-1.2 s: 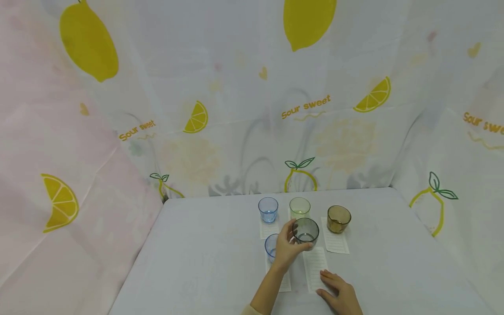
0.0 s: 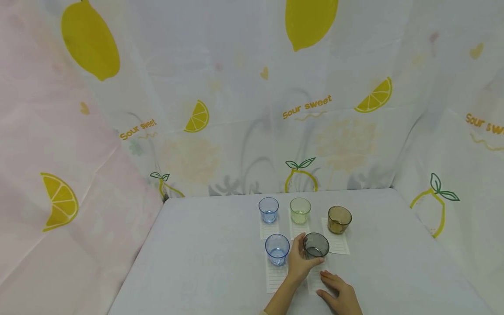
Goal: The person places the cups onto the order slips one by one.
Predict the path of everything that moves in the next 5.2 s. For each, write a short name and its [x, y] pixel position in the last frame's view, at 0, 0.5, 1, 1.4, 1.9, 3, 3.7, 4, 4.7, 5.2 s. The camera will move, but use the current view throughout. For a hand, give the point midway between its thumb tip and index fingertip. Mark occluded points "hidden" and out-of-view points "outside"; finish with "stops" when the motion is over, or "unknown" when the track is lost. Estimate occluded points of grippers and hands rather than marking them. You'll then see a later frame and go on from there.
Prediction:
left hand: [310, 247] [312, 250] [315, 256] [315, 255] [318, 256] [317, 257] [316, 256] [318, 257] [317, 253] [315, 248]

